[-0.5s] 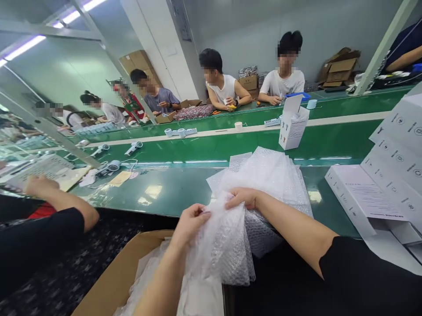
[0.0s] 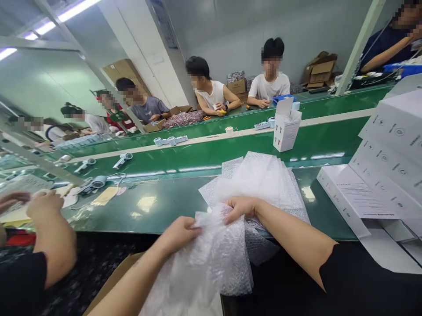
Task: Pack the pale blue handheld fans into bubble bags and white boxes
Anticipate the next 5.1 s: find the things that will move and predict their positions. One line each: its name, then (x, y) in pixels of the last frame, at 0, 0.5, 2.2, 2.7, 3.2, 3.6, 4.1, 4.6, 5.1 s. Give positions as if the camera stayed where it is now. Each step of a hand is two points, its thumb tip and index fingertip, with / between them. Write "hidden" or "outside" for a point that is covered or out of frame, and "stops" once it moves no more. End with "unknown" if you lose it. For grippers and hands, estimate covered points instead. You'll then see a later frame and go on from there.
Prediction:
bunch of bubble bags: (214, 255) (234, 195) (289, 192) (284, 192) (289, 189) stops
bubble bag: hidden hidden hidden hidden hidden hidden outside (216, 232) (231, 205)
left hand: (199, 227)/(193, 226) (205, 172)/(206, 177) (274, 194)/(271, 180) (249, 172)/(246, 168) outside outside outside (203, 260)/(197, 246) (212, 195)/(205, 191)
right hand: (227, 226)/(222, 222) (242, 175)/(229, 169) (303, 201)/(293, 176) (290, 215)/(278, 180) (277, 198)/(277, 170) (260, 200)/(255, 175) (224, 253)/(216, 219) (226, 231)/(225, 219) (259, 224)/(251, 197)

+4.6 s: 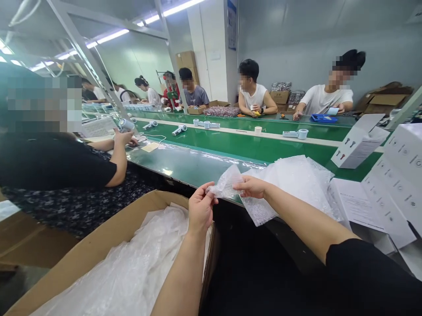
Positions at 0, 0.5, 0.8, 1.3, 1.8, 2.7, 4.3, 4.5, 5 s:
bunch of bubble bags: (293, 184) (293, 184) (293, 184) (293, 184) (293, 184) (291, 182) (282, 159) stops
bubble bag: (226, 183) (240, 179) (238, 160) (273, 172) (285, 172) hidden hidden hidden hidden
clear bubble bag: hidden (251, 207) (249, 190) (249, 190) (249, 190) hidden hidden hidden hidden
pale blue handheld fan: hidden hidden (254, 168) (254, 168) (254, 168) (254, 168) (262, 166) (274, 177) (267, 174)
left hand: (214, 190)/(211, 185) (229, 167)/(224, 163) (235, 150)/(231, 149) (263, 156)/(263, 155) (246, 170)/(242, 158) (232, 194)/(234, 190) (260, 166)/(260, 161) (226, 183)/(232, 175) (224, 185)/(226, 188)
right hand: (233, 186)/(234, 184) (258, 199)/(258, 180) (267, 174)/(269, 170) (282, 170)/(284, 166) (295, 176)/(294, 176) (289, 165)/(296, 162) (259, 160)/(259, 160) (269, 165)/(269, 168) (270, 167)/(266, 163)

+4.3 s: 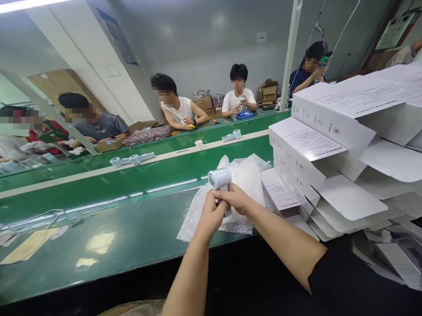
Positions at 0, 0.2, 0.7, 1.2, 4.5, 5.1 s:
pale blue handheld fan: (221, 186) (236, 190) (230, 195) (221, 236) outside (112, 218)
bubble bag: (193, 218) (198, 217) (194, 221) (191, 223) outside (94, 223)
white product box: hidden hidden hidden hidden (78, 193) (134, 243)
left hand: (220, 198)/(217, 190) (191, 237)/(195, 219) (190, 241)/(194, 242) (188, 231)/(191, 230) unknown
right hand: (215, 190)/(215, 187) (227, 187)/(229, 188) (230, 201)/(224, 194) (222, 244)/(209, 233) (142, 176)/(134, 168) (148, 227)/(128, 217)

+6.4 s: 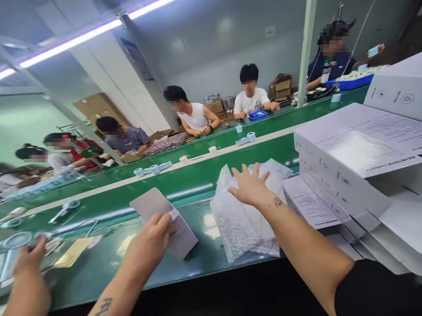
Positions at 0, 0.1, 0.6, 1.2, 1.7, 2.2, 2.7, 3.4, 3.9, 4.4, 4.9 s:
bunch of bubble bags: (254, 211) (254, 211) (254, 211) (254, 211) (254, 211) (254, 211) (254, 211) (254, 211) (254, 211) (255, 211) (244, 217)
white product box: (173, 228) (170, 204) (195, 163) (226, 162) stops
bubble bag: hidden hidden (263, 175) (266, 171) (231, 173) hidden hidden hidden hidden hidden hidden
bubble bag: hidden hidden hidden hidden hidden hidden (213, 165) (245, 215) hidden hidden hidden
bubble bag: hidden hidden hidden hidden (225, 237) (225, 237) (225, 237) (221, 240) (197, 225) hidden hidden
left hand: (166, 225)/(167, 228) (167, 199)/(164, 202) (195, 162)/(193, 162) (264, 159)/(259, 154) (227, 156)/(224, 152) unknown
right hand: (227, 194)/(231, 174) (242, 206)/(247, 185) (240, 209)/(243, 188) (244, 210)/(241, 194) (265, 192)/(261, 180) (243, 238)/(245, 205) (254, 177)/(254, 166) (245, 187)/(251, 166) (249, 253)/(243, 218) (258, 272)/(256, 217) (240, 199)/(254, 182)

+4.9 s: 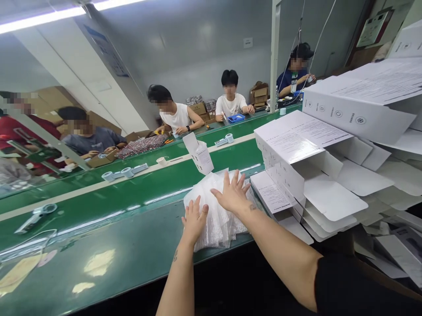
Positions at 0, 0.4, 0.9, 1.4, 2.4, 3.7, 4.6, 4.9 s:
bunch of bubble bags: (216, 211) (219, 225) stops
bubble bag: hidden hidden hidden hidden outside outside (207, 274) (217, 207)
left hand: (205, 204)/(199, 198) (204, 205)/(195, 197) (199, 212)/(192, 202) outside outside outside outside (194, 207)/(193, 201)
right hand: (214, 195)/(228, 179) (202, 189)/(210, 172) (206, 199)/(206, 191) outside outside outside/(195, 290) (194, 231)/(198, 212) (213, 179)/(209, 168)

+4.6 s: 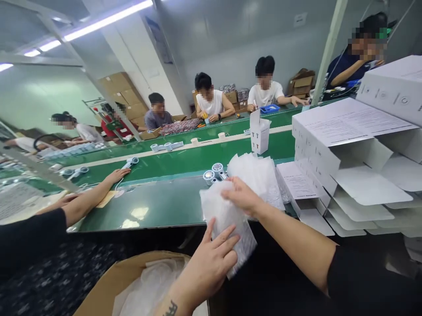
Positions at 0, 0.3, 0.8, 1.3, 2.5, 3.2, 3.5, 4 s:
bubble bag: (228, 224) (240, 182) (233, 191) hidden hidden hidden hidden hidden
pale blue handheld fan: (210, 177) (207, 178) (204, 179) (188, 189) (237, 170) (220, 191) (223, 194) (221, 190)
bubble bag: hidden hidden hidden hidden (194, 156) (210, 171) (205, 169) (191, 185)
left hand: (229, 265)/(236, 275) (220, 177)/(220, 173) (214, 193)/(215, 185) (192, 189)/(189, 190) (183, 169)/(185, 166) (208, 184)/(209, 185) (204, 190)/(207, 186) (215, 192)/(217, 190)
right hand: (222, 190)/(225, 179) (240, 158)/(237, 149) (228, 169)/(223, 169) (222, 200)/(221, 190) (237, 166)/(237, 166) (221, 191)/(214, 185) (221, 189)/(219, 185) (214, 185)/(217, 180)

